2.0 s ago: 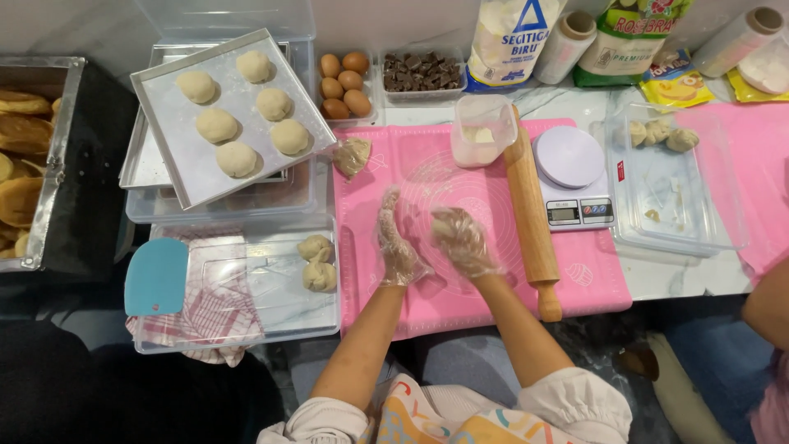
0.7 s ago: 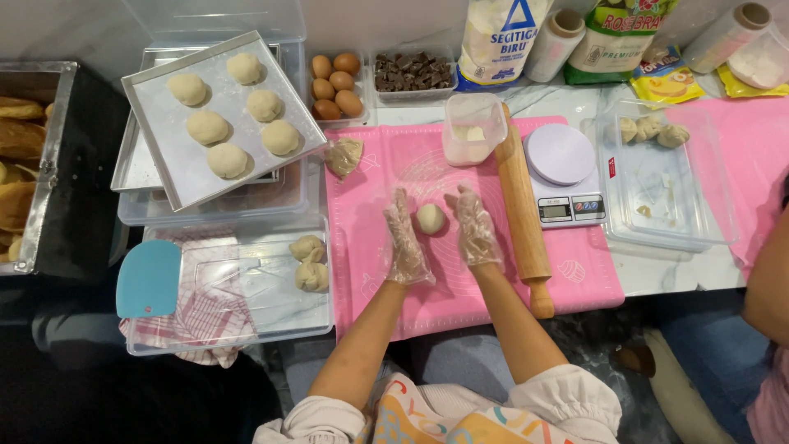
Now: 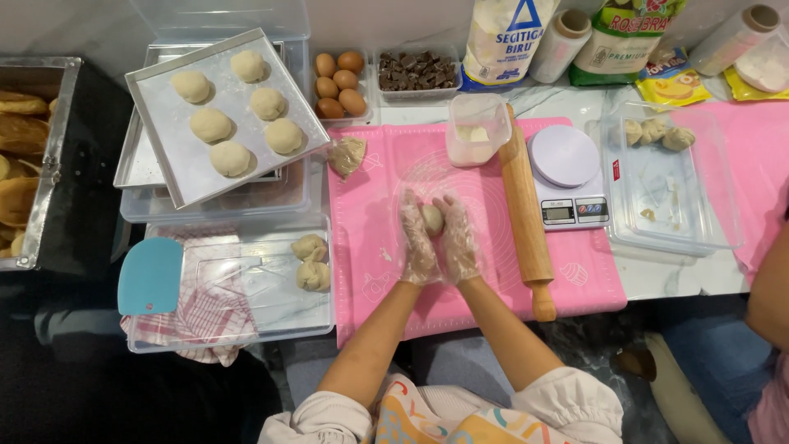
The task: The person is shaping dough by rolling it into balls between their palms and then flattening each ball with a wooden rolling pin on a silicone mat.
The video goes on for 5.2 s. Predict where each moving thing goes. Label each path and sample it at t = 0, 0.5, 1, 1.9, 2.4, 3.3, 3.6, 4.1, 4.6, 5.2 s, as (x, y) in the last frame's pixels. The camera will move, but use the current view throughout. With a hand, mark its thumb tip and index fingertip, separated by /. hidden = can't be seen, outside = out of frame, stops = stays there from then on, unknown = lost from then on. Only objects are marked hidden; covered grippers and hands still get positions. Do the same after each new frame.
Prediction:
left hand: (433, 220)/(430, 201) (426, 214)/(440, 198) (412, 215)/(412, 202) (408, 227)/(392, 210) (392, 217)/(394, 191) (440, 246)/(404, 206) (437, 249)/(404, 211) (429, 246)/(409, 205) (434, 250)/(397, 205) (436, 249)/(404, 205)
right hand: (450, 207)/(443, 193) (435, 222)/(437, 202) (454, 198)/(455, 177) (449, 194)/(435, 176) (467, 211)/(458, 194) (466, 194)/(454, 177) (459, 198)/(450, 178) (456, 209)/(453, 190) (471, 195)/(470, 178) (450, 201)/(445, 181)

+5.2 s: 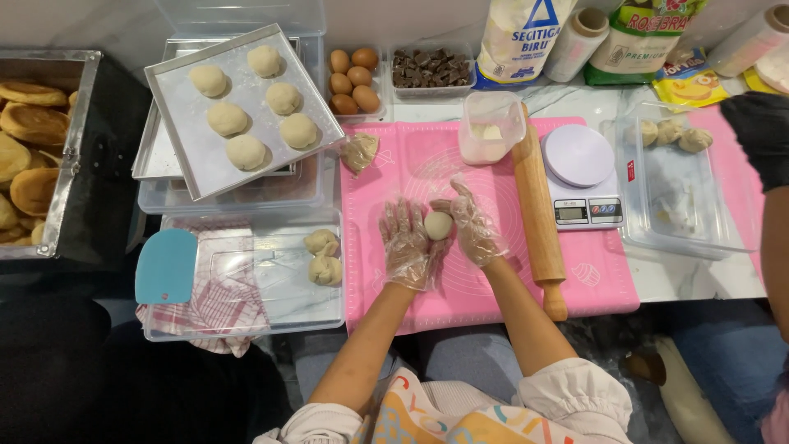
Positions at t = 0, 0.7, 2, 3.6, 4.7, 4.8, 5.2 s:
smooth round dough ball: (438, 226) (440, 226) (414, 228) hidden (443, 218) (441, 219) (440, 241)
left hand: (447, 247)/(416, 203) (454, 253)/(424, 210) (407, 237)/(407, 217) (448, 208)/(439, 187) (391, 219)/(378, 194) (391, 217)/(372, 195) (397, 223)/(386, 198)
right hand: (462, 199)/(457, 179) (462, 196)/(449, 187) (414, 241)/(414, 220) (474, 201)/(465, 186) (447, 208)/(453, 196) (437, 219)/(447, 203) (429, 251)/(438, 227)

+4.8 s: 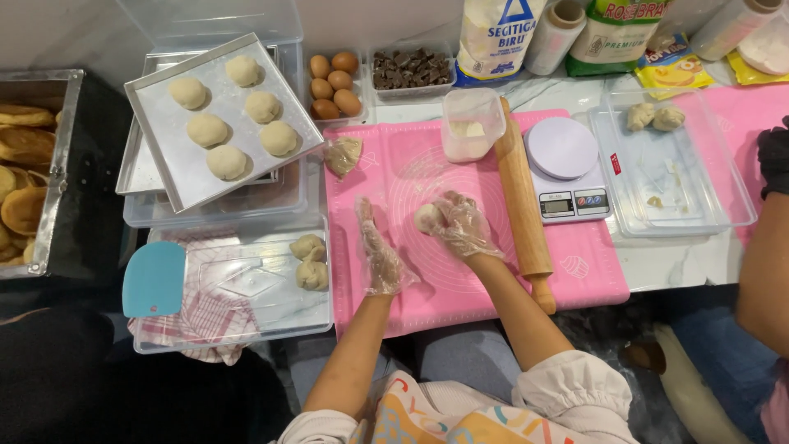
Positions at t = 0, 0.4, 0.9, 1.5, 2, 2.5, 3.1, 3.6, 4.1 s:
smooth round dough ball: (428, 218) (427, 241) (420, 231) (427, 220) (427, 218) (428, 219) (424, 224) (432, 223) (431, 223)
left hand: (373, 220)/(354, 199) (380, 225)/(368, 201) (389, 238)/(376, 202) (389, 214)/(394, 189) (390, 214)/(378, 193) (397, 226)/(396, 209) (381, 225)/(384, 199) (385, 226)/(395, 201) (398, 230)/(393, 203)
right hand: (423, 219)/(433, 202) (417, 252)/(424, 227) (409, 241)/(414, 220) (448, 202)/(428, 189) (409, 246)/(412, 214) (455, 201)/(440, 181) (477, 197)/(463, 186) (444, 198)/(437, 204) (457, 205)/(448, 214)

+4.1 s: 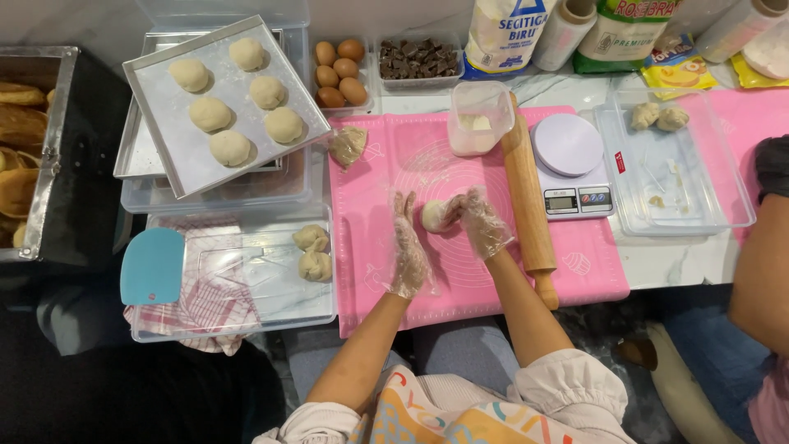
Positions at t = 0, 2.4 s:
right hand: (462, 198)/(453, 208) (486, 185)/(472, 177)

